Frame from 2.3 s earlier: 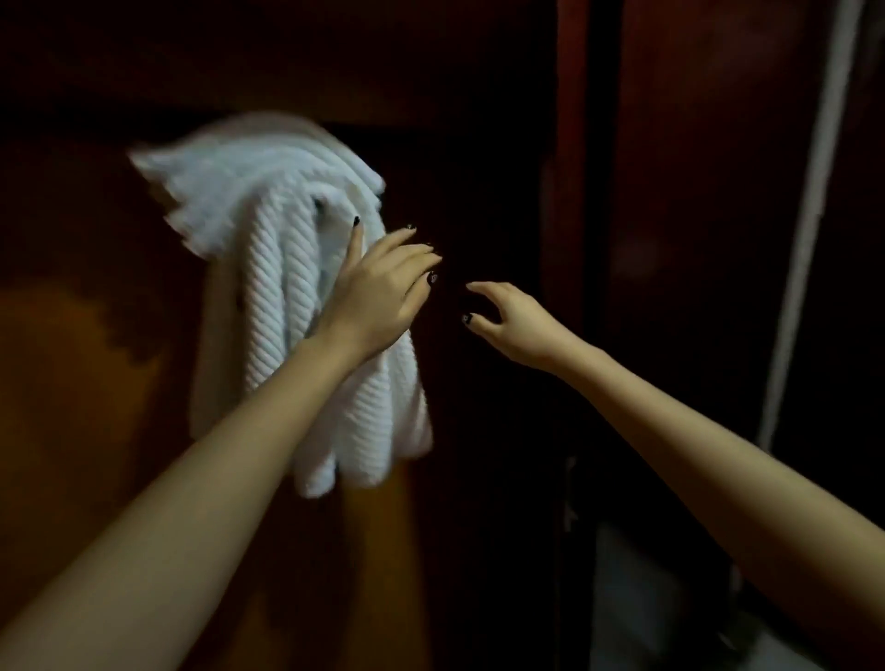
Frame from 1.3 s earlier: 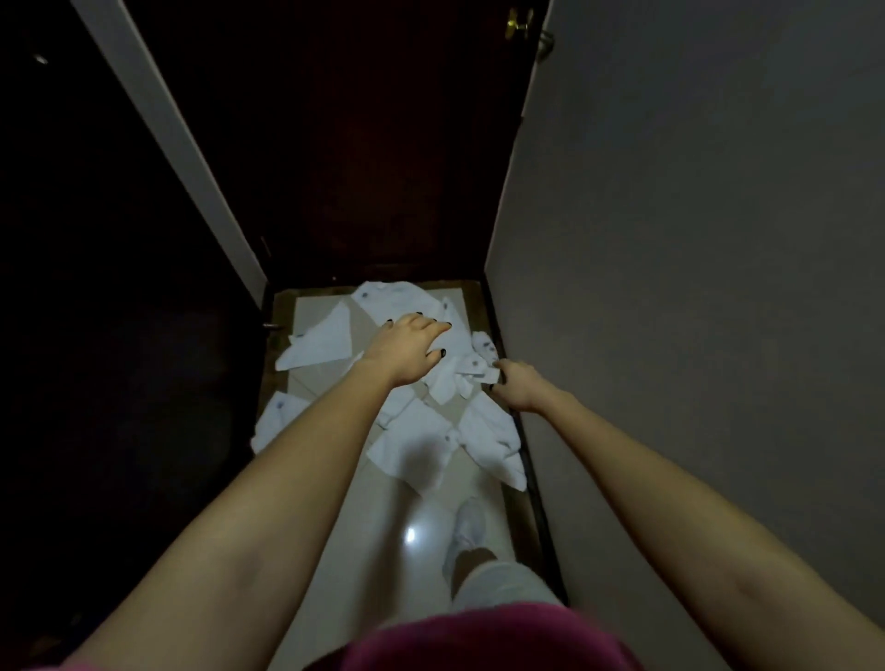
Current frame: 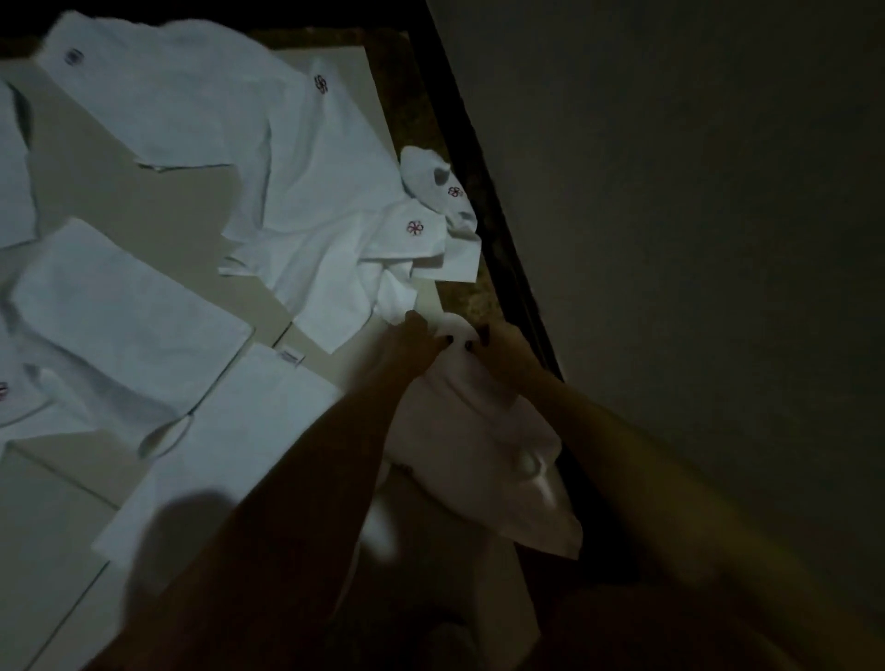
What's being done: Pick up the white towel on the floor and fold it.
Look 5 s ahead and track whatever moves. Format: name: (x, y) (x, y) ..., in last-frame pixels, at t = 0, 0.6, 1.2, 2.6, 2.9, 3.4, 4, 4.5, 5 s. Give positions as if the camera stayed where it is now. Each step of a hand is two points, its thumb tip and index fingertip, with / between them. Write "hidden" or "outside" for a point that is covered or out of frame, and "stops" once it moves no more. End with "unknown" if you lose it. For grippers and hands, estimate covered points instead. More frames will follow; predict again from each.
small white towel: (477, 436) (510, 150) hidden hidden hidden hidden hidden hidden hidden
left hand: (447, 335)/(423, 330) (513, 3)/(494, 19) unknown
right hand: (474, 339)/(481, 327) (567, 52)/(704, 57) unknown

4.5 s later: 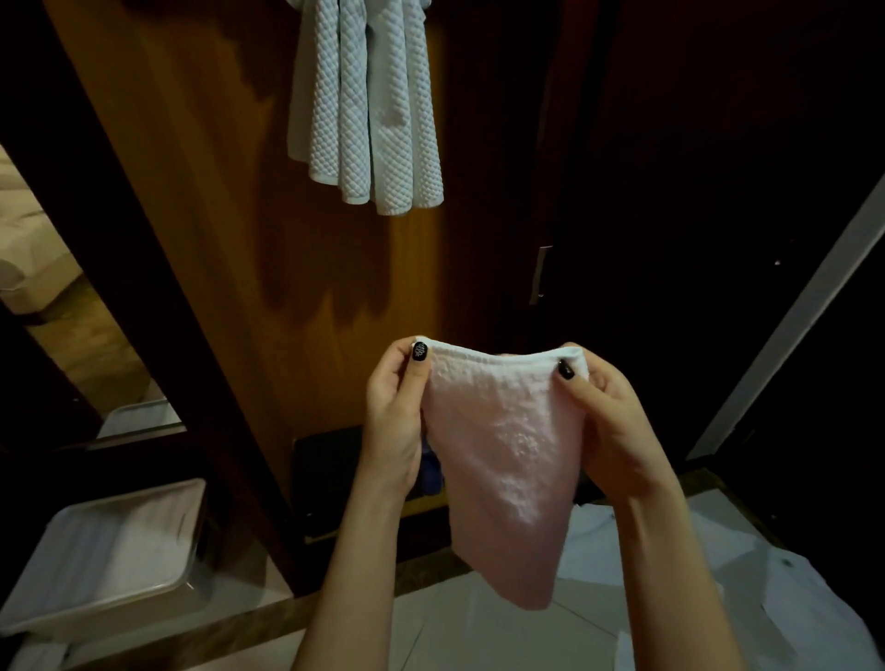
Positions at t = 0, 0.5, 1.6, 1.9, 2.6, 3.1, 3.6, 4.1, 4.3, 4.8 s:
small white towel: (506, 463) (497, 471) (506, 461) (514, 437) (530, 505) (553, 358) (541, 282) (551, 297) (553, 300) (572, 289)
left hand: (427, 346)/(444, 354) (468, 370)/(474, 368) (507, 357)/(506, 341) (520, 364)/(522, 347) (519, 385)/(517, 366) (527, 415)/(518, 414) (473, 338)/(478, 347) (508, 341)/(507, 341) (510, 355)/(504, 359) (515, 376)/(506, 347)
right hand: (551, 365)/(533, 373) (552, 379)/(539, 386) (581, 356)/(552, 351) (543, 392)/(553, 367) (543, 393)/(537, 377) (593, 265)/(586, 264) (613, 193)/(626, 209) (608, 174)/(605, 177) (609, 175)/(607, 178) (620, 172)/(609, 173)

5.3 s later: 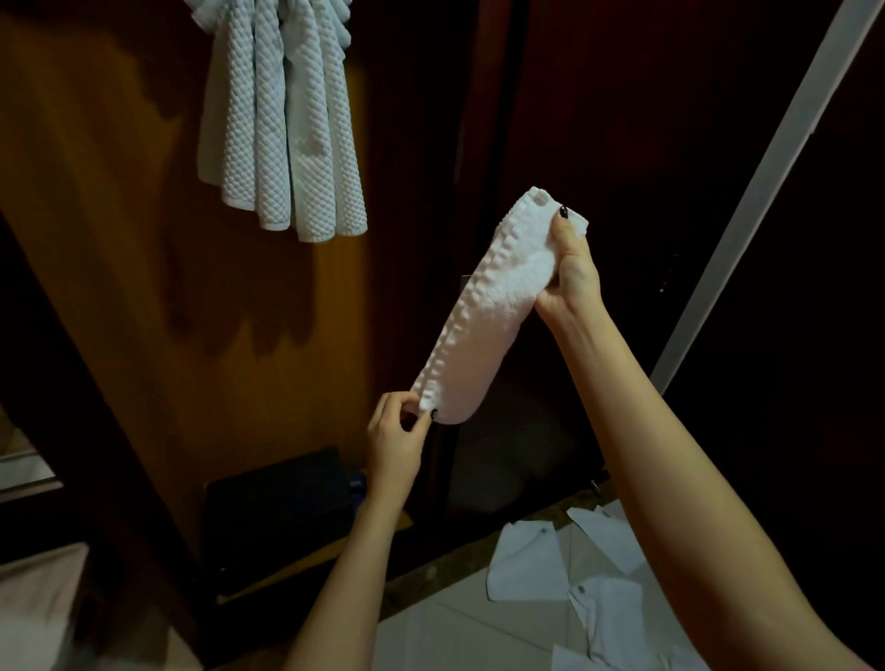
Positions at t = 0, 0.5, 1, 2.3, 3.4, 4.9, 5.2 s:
small white towel: (494, 304) (514, 322) (492, 317) (521, 329) (388, 217) outside outside
left hand: (426, 412)/(420, 403) (443, 425)/(444, 425) (381, 391)/(385, 372) (450, 415)/(464, 420) (290, 229)/(291, 196) outside outside
right hand: (546, 214)/(532, 212) (565, 220)/(553, 220) (565, 244)/(566, 251) (574, 216)/(556, 216) (488, 184)/(489, 195) outside outside

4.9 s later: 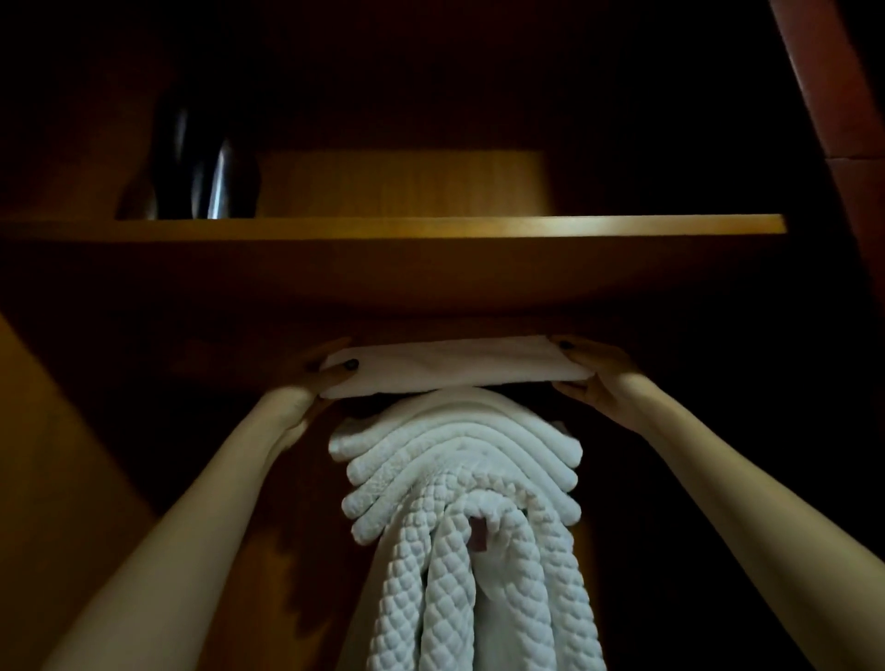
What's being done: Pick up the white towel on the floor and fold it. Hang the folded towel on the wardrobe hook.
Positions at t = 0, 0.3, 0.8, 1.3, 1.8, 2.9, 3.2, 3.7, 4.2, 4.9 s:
small white towel: (456, 362) (460, 386) (452, 391) (463, 384) (456, 394) (475, 396) (487, 405) hidden hidden hidden
left hand: (355, 363)/(351, 335) (361, 409)/(367, 398) (357, 422)/(363, 438) (447, 394)/(434, 413) (435, 394)/(433, 392) (420, 399)/(429, 401) (450, 445)/(466, 413) unknown
right hand: (559, 348)/(547, 338) (566, 412)/(555, 413) (560, 417)/(559, 441) (481, 386)/(464, 369) (473, 387)/(464, 381) (530, 419)/(528, 403) (553, 459)/(553, 416) unknown

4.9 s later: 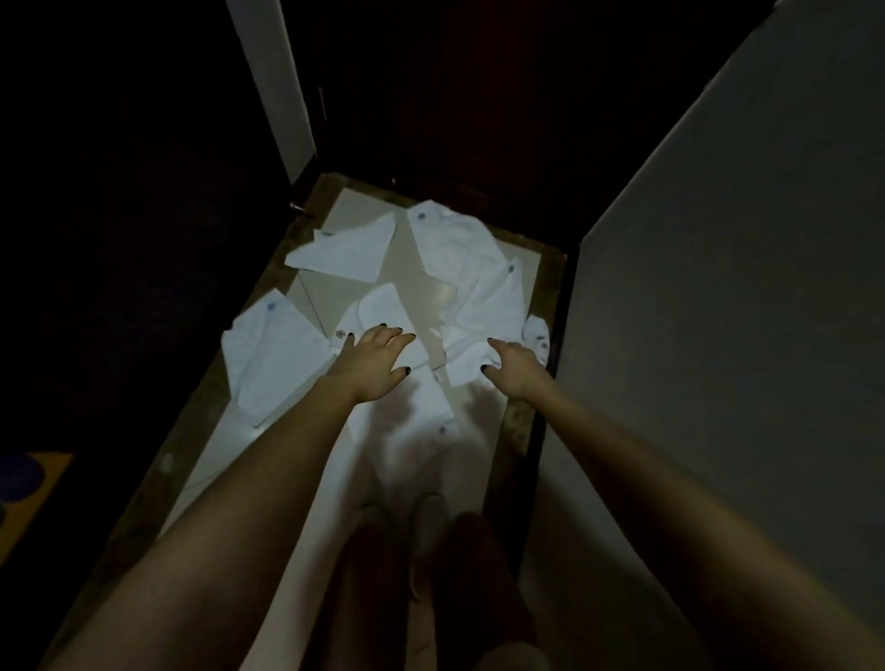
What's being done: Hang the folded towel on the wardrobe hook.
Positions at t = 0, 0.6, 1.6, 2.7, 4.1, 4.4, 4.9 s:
white towel with red flower and tag: (408, 433) (408, 433) (407, 346) hidden hidden hidden hidden
left hand: (406, 367)/(409, 331) (423, 368)/(426, 352) (402, 324)/(396, 323) unknown
right hand: (481, 366)/(492, 337) (440, 391)/(450, 375) (437, 332)/(447, 341) outside unknown

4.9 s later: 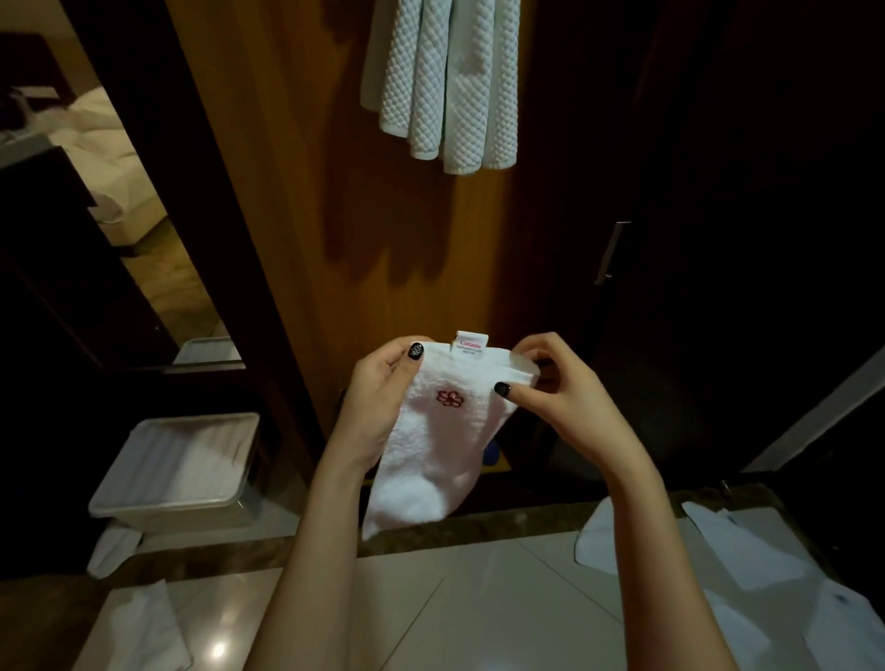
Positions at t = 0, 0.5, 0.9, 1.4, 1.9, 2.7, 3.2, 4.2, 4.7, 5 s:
white towel with red flower and tag: (440, 436) (440, 454) (430, 435) (475, 445) (447, 439) (450, 454) (439, 432) (510, 409) (560, 404) (586, 395)
left hand: (424, 342)/(445, 339) (380, 360)/(396, 362) (357, 359)/(372, 355) (414, 373)/(412, 368) (416, 373)/(417, 371) (439, 359)/(441, 343) (429, 355)/(428, 334) (473, 397)/(478, 397) (504, 435)/(487, 449) (523, 457)/(510, 482)
right hand: (500, 385)/(508, 361) (478, 378)/(494, 394) (461, 357)/(487, 368) (495, 350)/(502, 358) (487, 376)/(487, 375) (454, 362)/(447, 361) (471, 346)/(515, 290) (570, 256)/(554, 257) unknown

